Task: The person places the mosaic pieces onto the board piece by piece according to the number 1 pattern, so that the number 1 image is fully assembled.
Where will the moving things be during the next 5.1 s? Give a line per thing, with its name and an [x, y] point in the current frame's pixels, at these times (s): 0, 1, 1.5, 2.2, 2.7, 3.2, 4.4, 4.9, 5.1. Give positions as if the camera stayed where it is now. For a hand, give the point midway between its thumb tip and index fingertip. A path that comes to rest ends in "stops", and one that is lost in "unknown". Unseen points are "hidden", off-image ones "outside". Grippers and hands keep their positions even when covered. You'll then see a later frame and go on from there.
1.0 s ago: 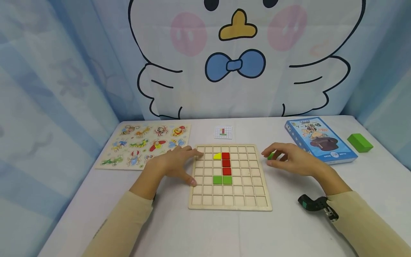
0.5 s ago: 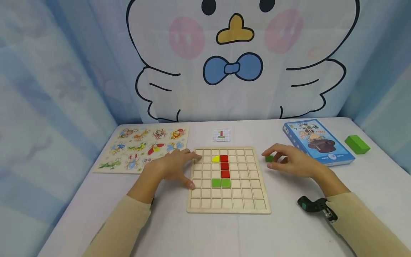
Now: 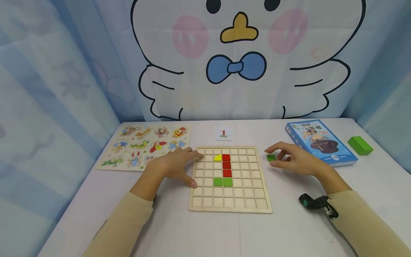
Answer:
green square mosaic tile: [272, 158] [273, 162] [271, 163] [266, 162] [265, 159] [260, 159] [240, 173] [237, 178] [237, 179]
right hand: [268, 158] [270, 161] [269, 161] [265, 163] [262, 160] [258, 161] [237, 173] [234, 178] [234, 181]

